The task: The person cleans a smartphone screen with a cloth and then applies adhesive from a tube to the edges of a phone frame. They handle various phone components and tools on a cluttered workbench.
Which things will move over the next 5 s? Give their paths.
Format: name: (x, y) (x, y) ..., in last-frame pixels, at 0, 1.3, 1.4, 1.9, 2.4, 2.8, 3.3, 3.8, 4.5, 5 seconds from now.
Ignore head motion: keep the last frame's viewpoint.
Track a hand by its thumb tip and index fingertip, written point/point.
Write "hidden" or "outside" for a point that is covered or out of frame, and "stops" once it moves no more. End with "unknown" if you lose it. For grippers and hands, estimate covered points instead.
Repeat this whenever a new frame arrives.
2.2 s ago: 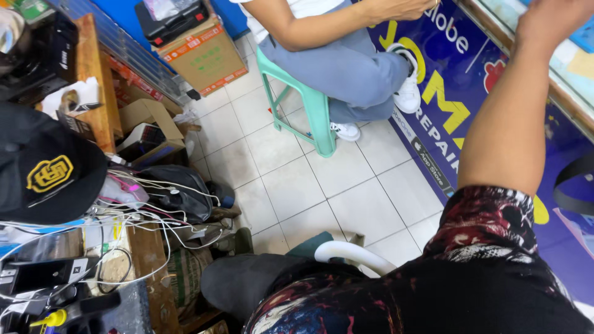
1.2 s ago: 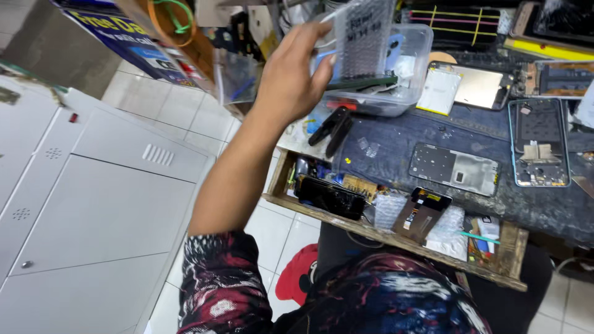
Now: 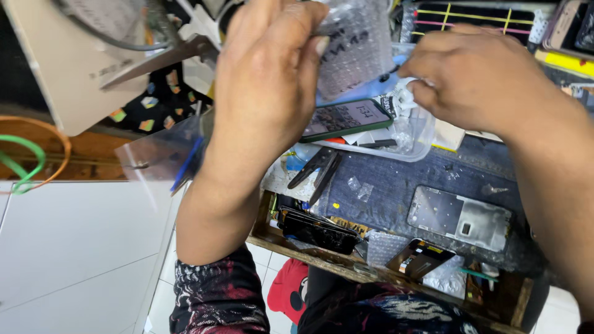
bubble wrap pouch: hidden (263, 54) (259, 52) (180, 32) (145, 32) (127, 50) hidden (447, 189) hidden hidden
yellow and white adhesive tube: hidden hidden hidden hidden hidden (324, 84) (408, 40) outside outside (448, 290)
light blue smartphone: (367, 87) (357, 85) (354, 85) (339, 87) (341, 98) (363, 98) stops
left hand: (315, 43)/(318, 16) (279, 73)/(282, 51) (271, 75)/(272, 53) (249, 77)/(233, 56) (247, 77)/(221, 65) (241, 87)/(217, 70) (258, 113)/(241, 100) (338, 96)/(348, 88) (518, 309)/(522, 292) (486, 253)/(486, 243)
right hand: (412, 92)/(407, 71) (412, 123)/(404, 103) (412, 122)/(400, 101) (393, 96)/(380, 85) (371, 111)/(359, 69) (371, 100)/(364, 85) (427, 51)/(440, 45) outside outside (463, 306)/(457, 294)

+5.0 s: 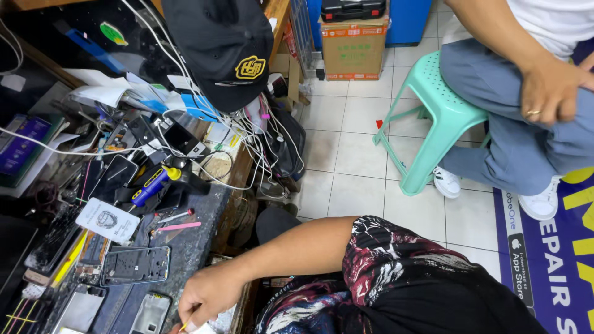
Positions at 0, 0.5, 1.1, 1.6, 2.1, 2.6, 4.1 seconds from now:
yellow and white adhesive tube: (206, 328) (204, 318) (217, 323) (206, 307) (218, 305) (211, 306) (186, 284)
left hand: (178, 301)/(175, 299) (185, 304)/(182, 302) (197, 307)/(193, 304) (184, 307)/(181, 299) (191, 306)/(204, 298) (193, 293)/(191, 288) (181, 272)/(179, 263)
right hand: (194, 331)/(197, 328) (199, 308)/(191, 310) (210, 305)/(210, 300) (200, 296)/(193, 291) (201, 302)/(202, 293) (203, 291)/(200, 287) (191, 277)/(189, 271)

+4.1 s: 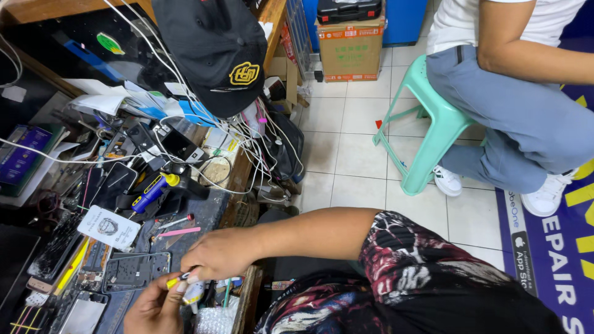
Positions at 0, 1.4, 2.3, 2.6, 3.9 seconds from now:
yellow and white adhesive tube: (188, 288) (213, 262) (171, 331) outside outside
grey metal phone frame: (148, 330) (148, 330) (148, 330) (148, 330) outside
left hand: (183, 276)/(181, 267) (201, 300)/(196, 301) outside outside outside
right hand: (192, 281)/(190, 275) (213, 255)/(211, 257) (187, 322)/(192, 309) outside/(174, 330) outside

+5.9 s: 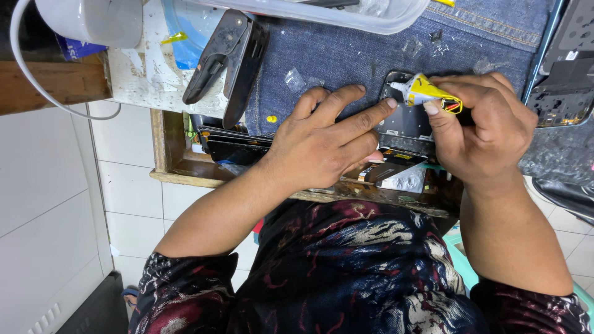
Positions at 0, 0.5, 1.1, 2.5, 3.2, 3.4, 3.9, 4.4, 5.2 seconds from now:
yellow and white adhesive tube: (427, 93) (429, 85) (425, 90) (432, 83) (439, 83) (434, 85) (435, 84) (437, 84) (441, 85)
right hand: (428, 97)/(447, 93) (429, 90)/(448, 88) (422, 93)/(447, 91) (430, 88)/(449, 86) (436, 87)/(458, 86) (432, 91)/(453, 88) (434, 89)/(455, 85) (435, 89)/(457, 88) (440, 92)/(461, 89)

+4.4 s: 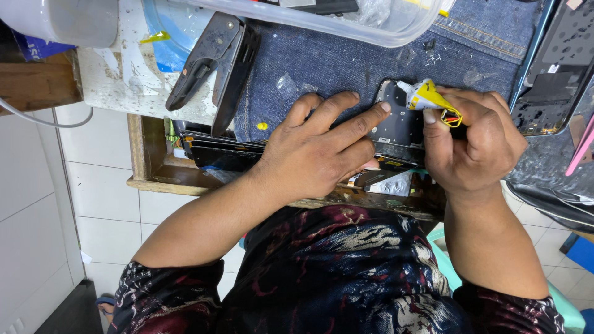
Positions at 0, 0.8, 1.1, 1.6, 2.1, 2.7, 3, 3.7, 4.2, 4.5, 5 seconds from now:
yellow and white adhesive tube: (429, 97) (432, 98) (434, 98) (437, 100) (443, 102) (447, 103) (451, 106) (457, 110) (458, 112) (457, 111) (458, 116)
grey metal phone frame: (407, 122) (409, 121) (411, 120) (412, 120) (414, 121) (417, 120) (418, 121) (424, 121) stops
right hand: (427, 103)/(449, 103) (431, 105)/(452, 104) (433, 106)/(454, 103) (438, 107)/(458, 105) (440, 108)/(461, 108) (446, 110)/(467, 111) (450, 110)/(471, 112) (457, 117)/(478, 118) stops

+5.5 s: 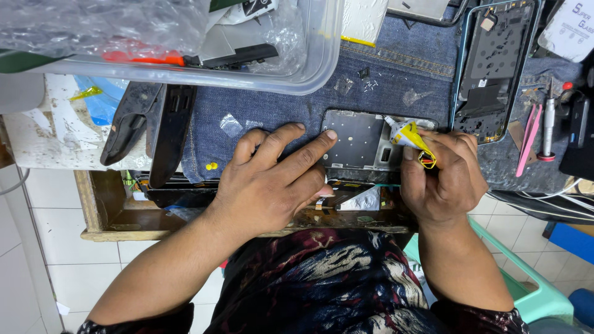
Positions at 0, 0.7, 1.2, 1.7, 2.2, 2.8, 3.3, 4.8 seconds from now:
yellow and white adhesive tube: (410, 137) (416, 137) (421, 137) (423, 138) (427, 138) (432, 139) (437, 138) (450, 139)
left hand: (329, 196)/(313, 181) (330, 193)/(312, 180) (330, 194)/(309, 177) (329, 192)/(309, 177) (328, 191)/(308, 177) (328, 190)/(307, 176) (327, 190)/(307, 175) (326, 188)/(308, 169)
right hand: (414, 143)/(426, 140) (420, 142)/(432, 139) (424, 142)/(437, 140) (427, 142)/(439, 141) (430, 143)/(444, 142) (434, 145)/(447, 141) (437, 141)/(452, 142) (449, 145)/(463, 146)

